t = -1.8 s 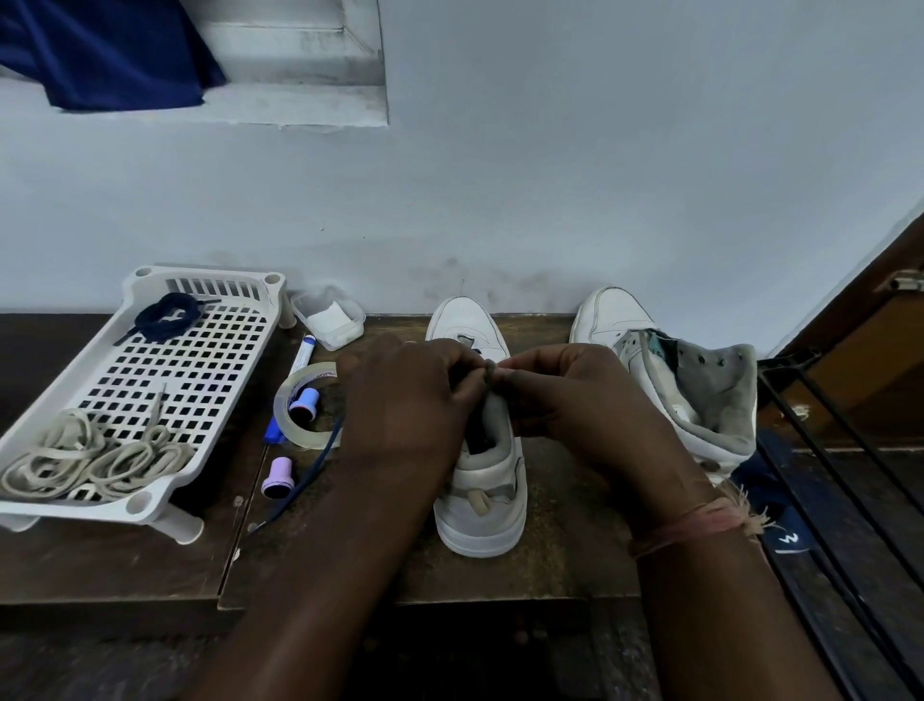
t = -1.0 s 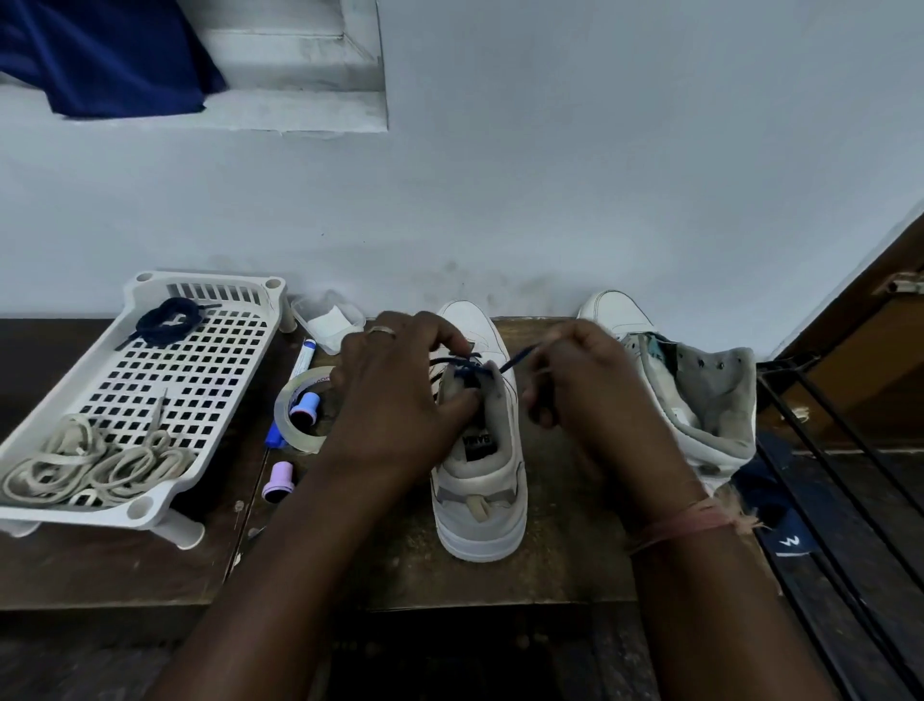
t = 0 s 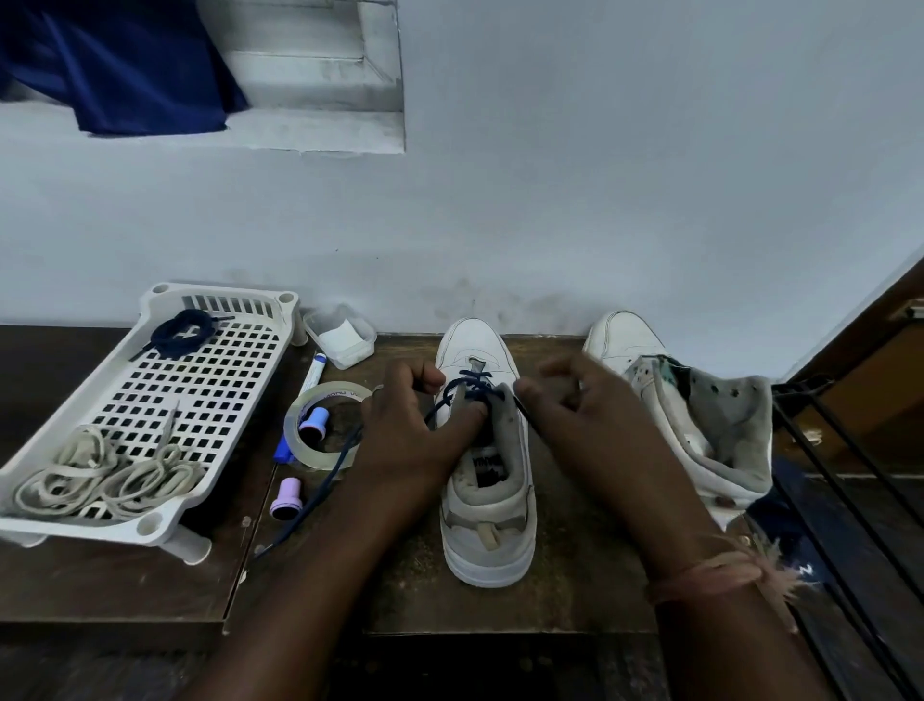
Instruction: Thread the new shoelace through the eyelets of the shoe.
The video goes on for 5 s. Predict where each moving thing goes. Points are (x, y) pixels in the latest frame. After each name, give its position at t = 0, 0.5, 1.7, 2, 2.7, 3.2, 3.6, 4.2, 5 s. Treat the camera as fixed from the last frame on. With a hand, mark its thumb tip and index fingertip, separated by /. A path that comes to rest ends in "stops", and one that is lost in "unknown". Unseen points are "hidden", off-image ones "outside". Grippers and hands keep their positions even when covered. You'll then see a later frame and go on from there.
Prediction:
white sneaker: (485, 460) (484, 457) (486, 500) stops
navy blue shoelace: (474, 384) (480, 381) (478, 386) (479, 388) (484, 402) (510, 198) (522, 82) (534, 2) outside
left hand: (483, 403)/(445, 382) (469, 383)/(452, 409) (437, 386)/(423, 396) (436, 373)/(429, 394) (423, 325)/(462, 348) outside outside outside outside
right hand: (516, 375)/(530, 396) (525, 370)/(591, 419) (524, 385)/(539, 420) (524, 381)/(538, 420) (527, 357)/(508, 391) outside outside outside unknown

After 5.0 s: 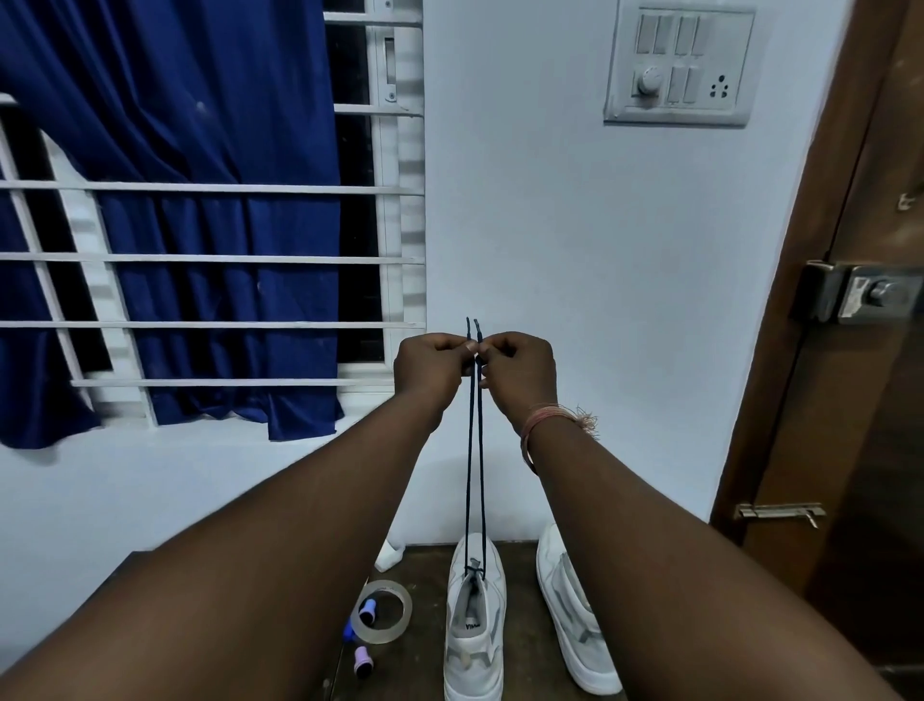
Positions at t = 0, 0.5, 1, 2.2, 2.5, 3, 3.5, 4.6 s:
navy blue shoelace: (475, 455) (476, 457) (462, 449) (471, 576) (468, 570) (475, 605) (482, 592) (483, 594)
left hand: (472, 348)/(476, 350) (473, 364)/(479, 359) (456, 352)/(466, 349) (445, 546)/(473, 522) (447, 551)/(455, 569) (445, 569)/(455, 568) (486, 570)/(494, 584) (474, 573)/(479, 569)
right hand: (484, 353)/(474, 356) (480, 367)/(484, 375) (455, 500)/(439, 520) (478, 558)/(472, 579) (476, 539)/(482, 573) (460, 573)/(456, 605) (516, 580)/(518, 584) (499, 578)/(491, 585)

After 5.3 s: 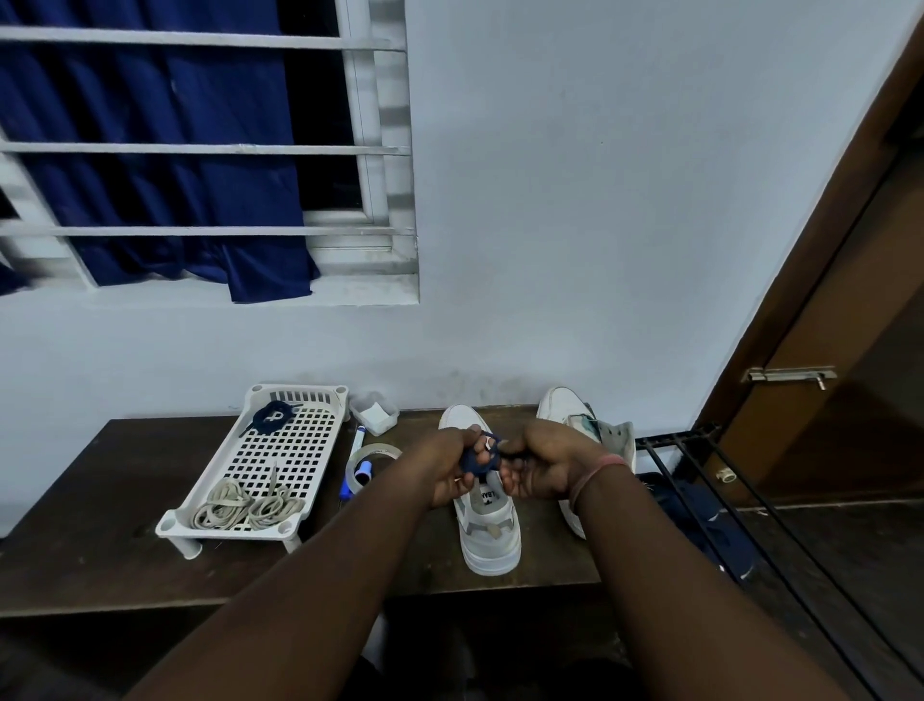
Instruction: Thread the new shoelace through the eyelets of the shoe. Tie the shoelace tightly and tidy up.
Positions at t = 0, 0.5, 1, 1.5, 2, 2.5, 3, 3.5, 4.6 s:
white sneaker: (487, 506) (487, 506) (486, 504) (486, 514) (482, 508) (483, 494) (484, 491) (529, 492) (522, 486)
white sneaker: (585, 431) (585, 431) (585, 431) (585, 431) (585, 431) (584, 471) (587, 457) (562, 370) (466, 476)
navy blue shoelace: (481, 457) (491, 455) (485, 471) (471, 452) (469, 449) (551, 441) stops
right hand: (504, 455)/(496, 454) (504, 446)/(487, 439) (504, 469)/(493, 469) (476, 477)/(487, 475) (479, 486)/(485, 475) (568, 433)/(580, 433) (584, 477)/(592, 468) (558, 397)/(560, 388) (540, 478)/(547, 480)

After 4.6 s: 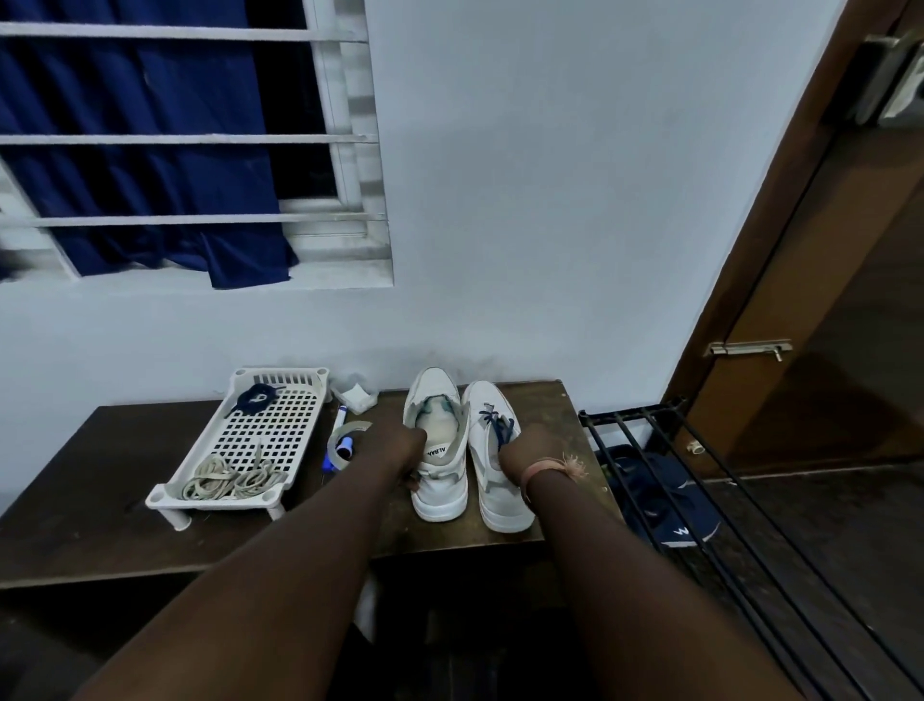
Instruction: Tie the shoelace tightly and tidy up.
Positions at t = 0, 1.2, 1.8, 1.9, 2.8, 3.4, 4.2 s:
white sneaker: (495, 457) (559, 436) stops
navy blue shoelace: (256, 397) (256, 397) (256, 397) (252, 394) (346, 367) (425, 397) (419, 401)
left hand: (417, 437)/(422, 436) (345, 402)/(352, 413) (242, 413)/(253, 407) (241, 414)/(254, 408) (333, 378)/(342, 375) (398, 390)/(402, 373) (415, 389)/(424, 369)
right hand: (507, 445)/(515, 447) (384, 390)/(379, 385) (264, 434)/(254, 422) (261, 429)/(247, 419) (358, 385)/(345, 377) (448, 392)/(438, 380) (433, 378)/(426, 371)

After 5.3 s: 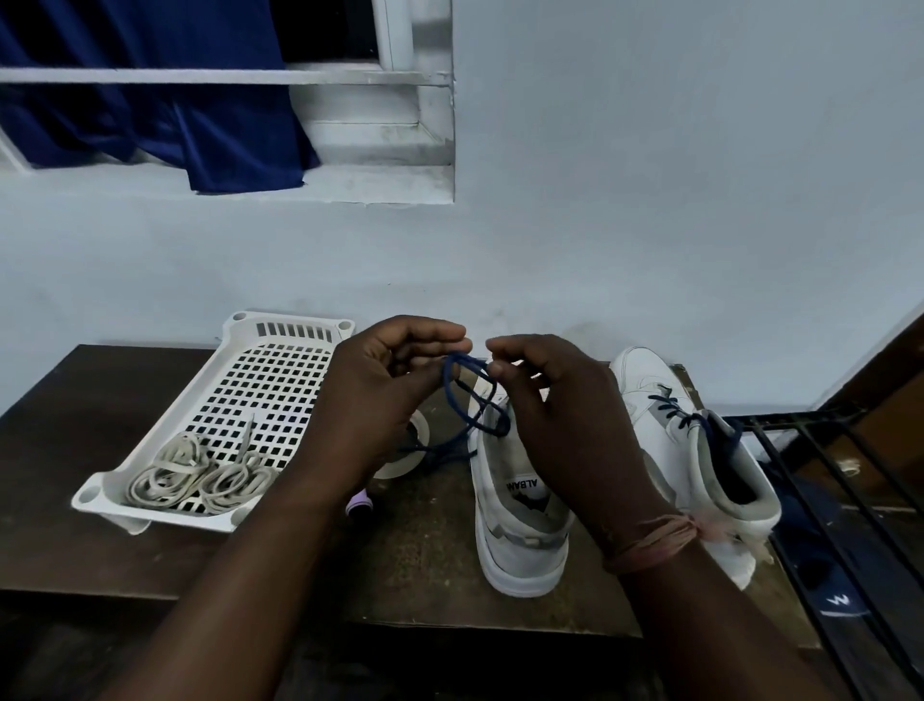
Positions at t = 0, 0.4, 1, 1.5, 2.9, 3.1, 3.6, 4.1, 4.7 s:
navy blue shoelace: (474, 397) (484, 394) (467, 414) (439, 396) (472, 508) (471, 518) (484, 407) (378, 406) (375, 411)
left hand: (445, 368)/(453, 337) (428, 361)/(446, 338) (483, 370)/(501, 337) (410, 355)/(422, 340) (496, 382)/(516, 373) (482, 381)/(493, 388) (496, 405)/(506, 397) (508, 417)/(515, 409) (507, 407)/(519, 390)
right hand: (502, 360)/(490, 343) (521, 353)/(519, 350) (499, 357)/(489, 349) (539, 381)/(541, 399) (530, 394)/(527, 401) (547, 415)/(534, 419) (523, 419)/(518, 437) (515, 419)/(508, 418) (517, 423)/(508, 415)

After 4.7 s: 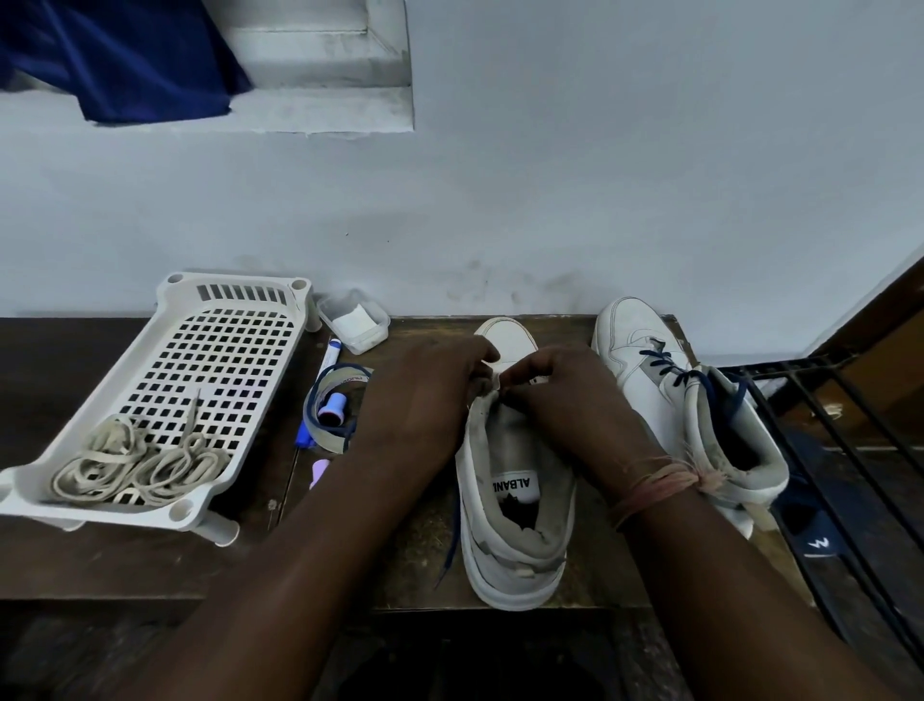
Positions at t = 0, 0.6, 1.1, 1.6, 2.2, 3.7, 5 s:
navy blue shoelace: (332, 383) (369, 386) (368, 390) (357, 397) (365, 398) (498, 385) (413, 335)
left hand: (485, 372)/(498, 351) (501, 398)/(500, 365) (486, 399)/(513, 384) (474, 396)/(492, 383) (468, 412)/(490, 375) (471, 399)/(481, 403) (353, 233)/(363, 270)
right hand: (496, 388)/(486, 381) (515, 386)/(515, 383) (514, 384)/(516, 378) (519, 380)/(530, 374) (540, 379)/(532, 368) (519, 386)/(546, 392) (528, 373)/(546, 395)

